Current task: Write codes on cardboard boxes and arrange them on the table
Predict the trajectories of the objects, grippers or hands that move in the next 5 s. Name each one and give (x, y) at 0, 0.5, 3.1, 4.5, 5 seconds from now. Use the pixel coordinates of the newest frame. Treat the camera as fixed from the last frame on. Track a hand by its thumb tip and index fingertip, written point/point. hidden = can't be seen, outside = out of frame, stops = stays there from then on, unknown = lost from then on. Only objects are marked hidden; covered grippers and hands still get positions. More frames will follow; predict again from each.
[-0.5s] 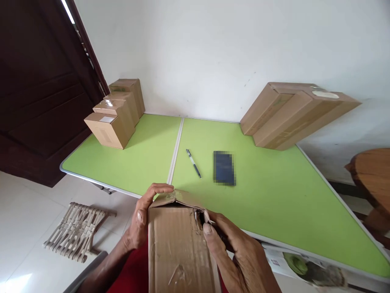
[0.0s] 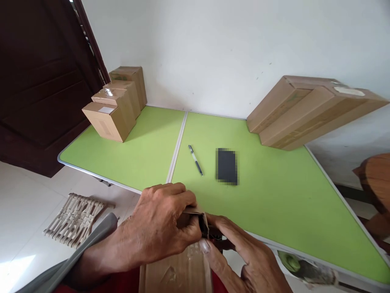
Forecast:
cardboard box with torn corner: (179, 265) (180, 246) (182, 239) (174, 259) (165, 261)
left hand: (189, 218)/(195, 220) (183, 236)/(201, 207) (184, 232)/(196, 211) (186, 207)/(196, 210) (183, 206)/(196, 209)

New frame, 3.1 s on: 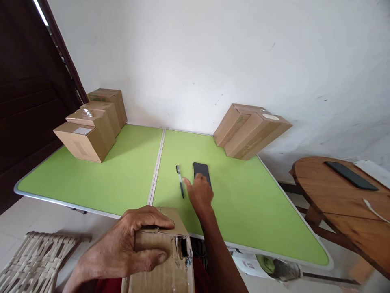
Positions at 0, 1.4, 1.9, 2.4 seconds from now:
cardboard box with torn corner: (163, 265) outside outside (161, 287)
smartphone in clear case: (202, 174) hidden hidden (249, 236)
left hand: (164, 256)/(175, 230) (164, 229)/(174, 230) (161, 228)/(175, 228) (158, 228)/(171, 228)

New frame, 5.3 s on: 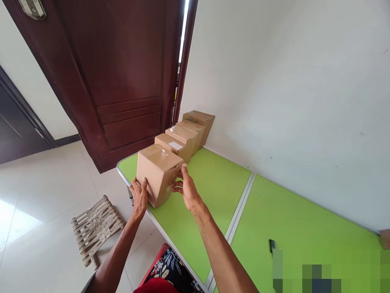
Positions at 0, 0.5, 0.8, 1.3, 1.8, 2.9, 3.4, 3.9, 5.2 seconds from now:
cardboard box with torn corner: (158, 173) (155, 159) (160, 158) stops
narrow cardboard box with white label: hidden hidden hidden hidden hidden (284, 278) outside hidden outside
left hand: (144, 178)/(136, 174) (163, 179)/(140, 163) (166, 189)/(143, 169) (267, 236)/(244, 199) (270, 240)/(245, 211) (247, 264)/(245, 225) outside/(303, 291) outside (234, 258)/(268, 246)
right hand: (183, 163)/(172, 171) (176, 168)/(172, 169) (301, 250)/(283, 240) unknown

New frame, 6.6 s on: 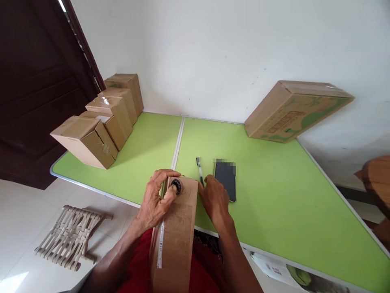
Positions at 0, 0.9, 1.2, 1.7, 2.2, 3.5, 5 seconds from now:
narrow cardboard box with white label: (175, 234) (173, 238) (172, 237) (171, 236) (171, 229) (175, 234) (160, 245)
black and clear pen: (200, 171) (229, 201) (224, 201) (241, 179) (199, 153) (197, 162) (197, 162)
smartphone in clear case: (226, 179) (226, 179) (226, 179) (226, 179) (226, 179) (222, 176) (188, 217)
left hand: (173, 187)/(180, 179) (190, 209)/(181, 171) (188, 207)/(181, 171) (185, 209)/(181, 171) (180, 205)/(175, 171) (178, 195)/(174, 168) (173, 203)/(168, 172)
right hand: (200, 182)/(201, 185) (195, 192)/(193, 190) (190, 192)/(188, 193) (207, 175)/(207, 176) (193, 163)/(196, 163) (213, 181)/(220, 182) (217, 215)/(187, 204)

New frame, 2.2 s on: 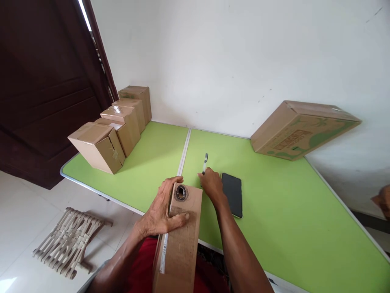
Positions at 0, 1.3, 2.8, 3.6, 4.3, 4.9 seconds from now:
narrow cardboard box with white label: (179, 238) (174, 237) (168, 248) (170, 237) (172, 238) (161, 222)
black and clear pen: (205, 164) (205, 175) stops
smartphone in clear case: (232, 195) (227, 189) (197, 225) (244, 200) (240, 203) (240, 202)
left hand: (186, 215)/(182, 180) (184, 205)/(181, 177) (178, 212)/(175, 181) (179, 206)/(177, 180) (160, 190)/(174, 177) unknown
right hand: (198, 174)/(201, 174) (218, 194)/(225, 195) (223, 228)/(193, 215) (260, 200)/(242, 198) (244, 209)/(248, 210) (157, 252)/(179, 206)

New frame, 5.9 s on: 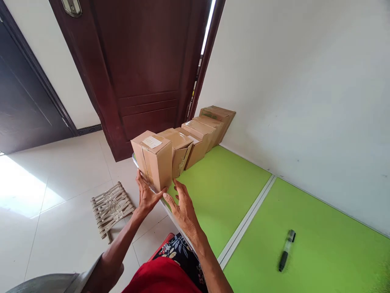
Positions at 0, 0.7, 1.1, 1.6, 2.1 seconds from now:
narrow cardboard box with white label: (153, 160) (149, 167) stops
left hand: (167, 188)/(140, 168) (177, 195)/(152, 169) (320, 246)/(301, 203) outside outside
right hand: (165, 192)/(169, 180) (311, 266)/(291, 255) outside unknown

